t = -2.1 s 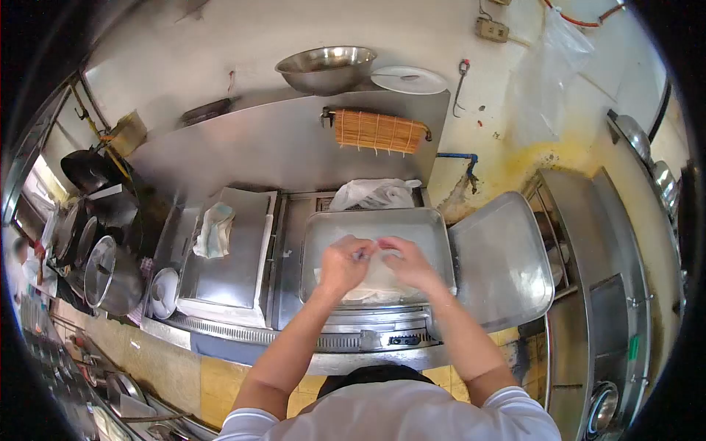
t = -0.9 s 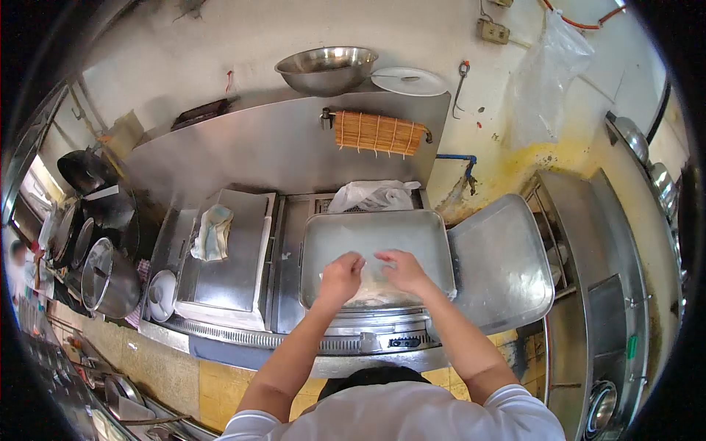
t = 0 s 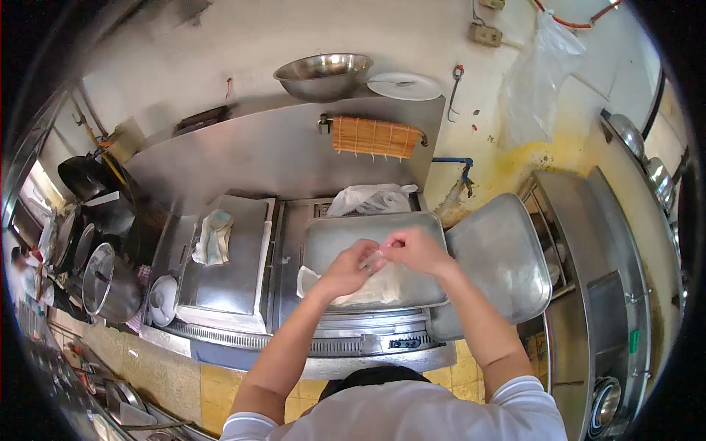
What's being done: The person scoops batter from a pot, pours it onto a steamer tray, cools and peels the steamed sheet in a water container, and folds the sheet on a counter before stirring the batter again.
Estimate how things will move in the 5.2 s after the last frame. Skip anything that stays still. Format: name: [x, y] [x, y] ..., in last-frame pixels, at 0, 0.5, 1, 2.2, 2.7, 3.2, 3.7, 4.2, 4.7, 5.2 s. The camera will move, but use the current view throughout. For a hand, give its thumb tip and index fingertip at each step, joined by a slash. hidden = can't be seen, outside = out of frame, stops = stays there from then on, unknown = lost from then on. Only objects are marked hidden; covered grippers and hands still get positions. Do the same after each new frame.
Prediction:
thin white steaming cloth: [366, 284] [354, 267] [352, 264] [361, 284] [374, 289] [366, 292] [366, 291] [408, 267] [410, 261] [401, 268]
left hand: [377, 258]/[373, 248] [326, 219]/[334, 204] [322, 215]/[331, 200] [320, 265]/[319, 266] [364, 250]/[362, 244] [350, 269]/[362, 257] [362, 251]/[360, 252] [380, 307]/[371, 313] [334, 287]/[331, 290] [309, 267]/[313, 271]
right hand: [385, 254]/[385, 252] [393, 269]/[389, 268] [389, 270]/[388, 267] [412, 284]/[412, 279] [366, 262]/[364, 261] [365, 277]/[361, 267] [367, 264]/[368, 263] [439, 207]/[436, 220] [491, 180]/[484, 190] [489, 206]/[482, 220]

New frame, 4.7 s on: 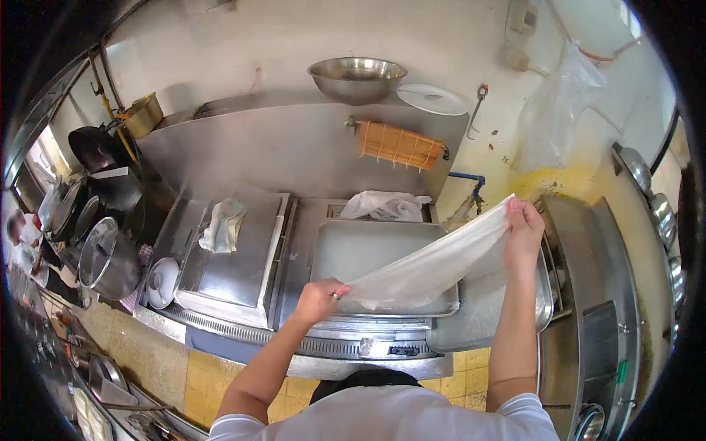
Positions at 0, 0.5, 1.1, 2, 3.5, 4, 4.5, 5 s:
thin white steaming cloth: [428, 269] [417, 275] [394, 275] [387, 266] stops
left hand: [348, 287]/[344, 290] [323, 266]/[327, 270] [293, 236]/[288, 239] [341, 274]/[340, 262] [331, 297]/[331, 296] stops
right hand: [512, 199]/[504, 209] [506, 224]/[498, 237] [513, 245]/[507, 255] [430, 293]/[430, 283] [394, 246]/[388, 241] [381, 247]/[384, 243] [392, 279]/[395, 282] [410, 309]/[409, 310]

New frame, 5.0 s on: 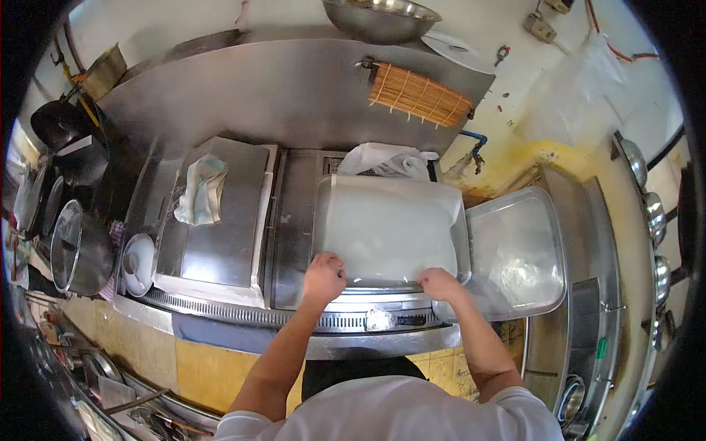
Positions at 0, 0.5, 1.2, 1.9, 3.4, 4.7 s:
left hand: [340, 272]/[340, 267] [356, 289]/[347, 285] [326, 389]/[315, 384] outside outside outside
right hand: [424, 281]/[422, 280] [398, 299]/[407, 295] [349, 334]/[342, 313] outside outside outside

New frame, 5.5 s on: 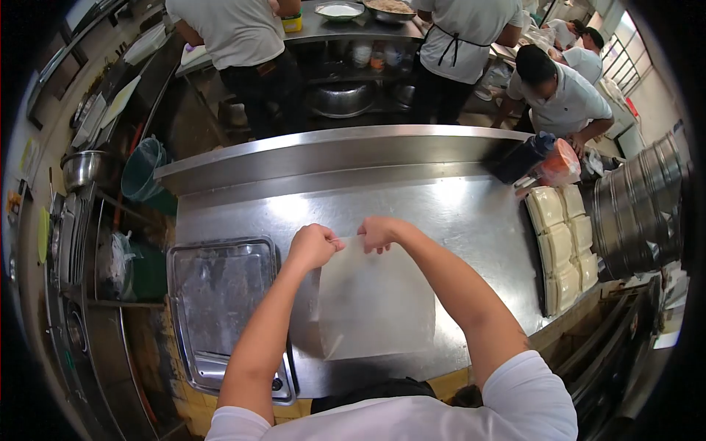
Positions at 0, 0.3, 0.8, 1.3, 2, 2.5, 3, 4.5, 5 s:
steamed rice noodle sheet: [375, 298] [377, 290] [387, 295] [396, 330] [372, 327] [371, 329] [358, 329] [390, 342] [404, 401]
left hand: [341, 246]/[334, 244] [336, 239]/[329, 238] [338, 242]/[331, 240] [326, 307]/[327, 303] [307, 321]/[305, 313] [329, 284]/[325, 274] [333, 290]/[330, 286] [334, 297]/[327, 290] [327, 347]/[325, 338]
right hand: [369, 251]/[365, 244] [418, 246]/[413, 241] [431, 242]/[430, 243] [441, 302]/[437, 299] [401, 300]/[419, 276] [321, 309]/[333, 282] [398, 278]/[413, 255] [440, 286]/[437, 286] [453, 329]/[450, 328]

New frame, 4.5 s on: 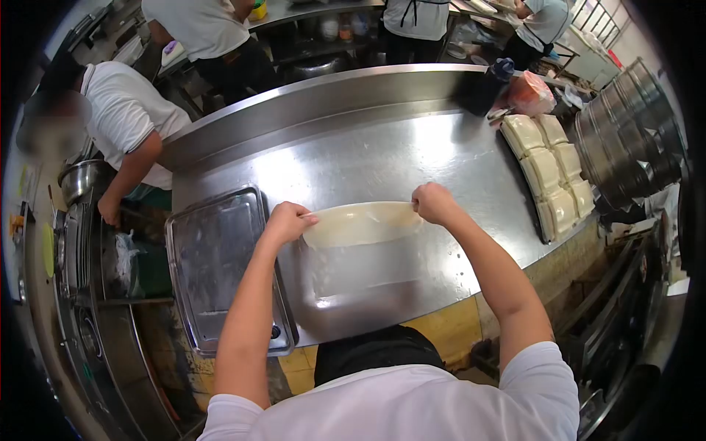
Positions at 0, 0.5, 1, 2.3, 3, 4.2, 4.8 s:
steamed rice noodle sheet: [363, 237] [368, 256] [368, 274] [373, 269] [425, 268] [223, 277] [250, 271]
left hand: [316, 221]/[309, 218] [310, 265]/[308, 258] [305, 303]/[302, 293] [331, 275]/[325, 279] [455, 273]/[438, 276] [234, 270]/[232, 265] [192, 285]/[189, 289]
right hand: [419, 204]/[417, 205] [438, 239]/[436, 240] [412, 280]/[411, 270] [450, 314]/[452, 303] [462, 332]/[463, 319] [247, 250]/[231, 263] [258, 263]/[258, 260]

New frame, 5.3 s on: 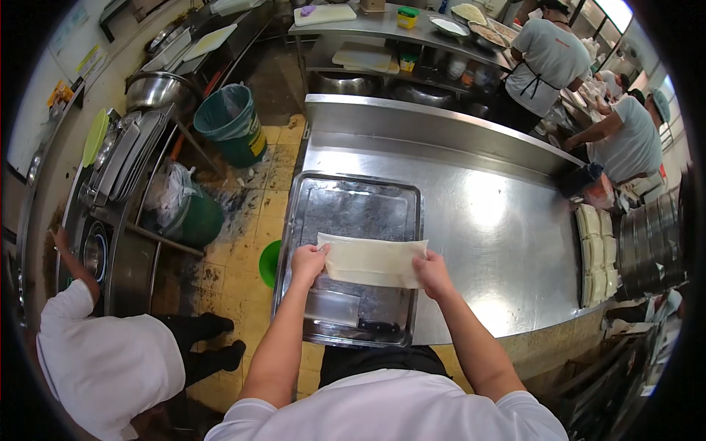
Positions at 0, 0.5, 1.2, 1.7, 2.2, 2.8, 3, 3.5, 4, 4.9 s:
steamed rice noodle sheet: [373, 261] [369, 261] [353, 259] [353, 257] [353, 257] hidden hidden hidden hidden hidden
left hand: [329, 248]/[323, 259] [318, 243]/[313, 246] [298, 252]/[288, 247] [391, 282]/[385, 272] [494, 368]/[494, 357] [535, 427]/[536, 421] [538, 437]/[539, 433] [563, 439]/[562, 438] outside outside
right hand: [413, 260]/[408, 254] [409, 261]/[402, 253] [418, 262]/[420, 247] [412, 304]/[416, 282] [498, 374]/[499, 363] [536, 435]/[532, 434] outside unknown

